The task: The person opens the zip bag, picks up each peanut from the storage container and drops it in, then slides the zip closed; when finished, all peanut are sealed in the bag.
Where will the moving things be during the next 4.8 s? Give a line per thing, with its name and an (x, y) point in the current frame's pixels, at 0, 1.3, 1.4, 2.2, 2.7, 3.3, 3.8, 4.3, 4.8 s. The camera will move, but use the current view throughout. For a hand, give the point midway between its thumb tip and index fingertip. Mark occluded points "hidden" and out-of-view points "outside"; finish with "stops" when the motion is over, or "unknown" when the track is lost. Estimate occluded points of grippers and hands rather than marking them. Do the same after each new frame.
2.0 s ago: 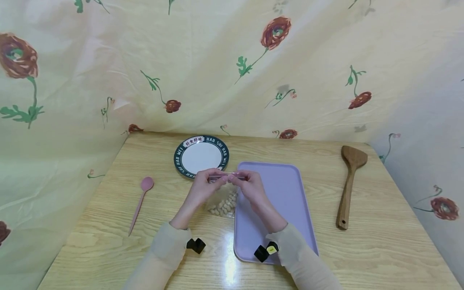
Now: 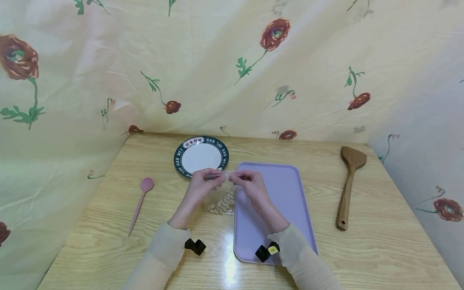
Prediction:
left hand: (231, 176) (230, 176) (230, 176) (233, 179) (234, 180) (229, 180) (224, 177) (219, 177) (217, 177)

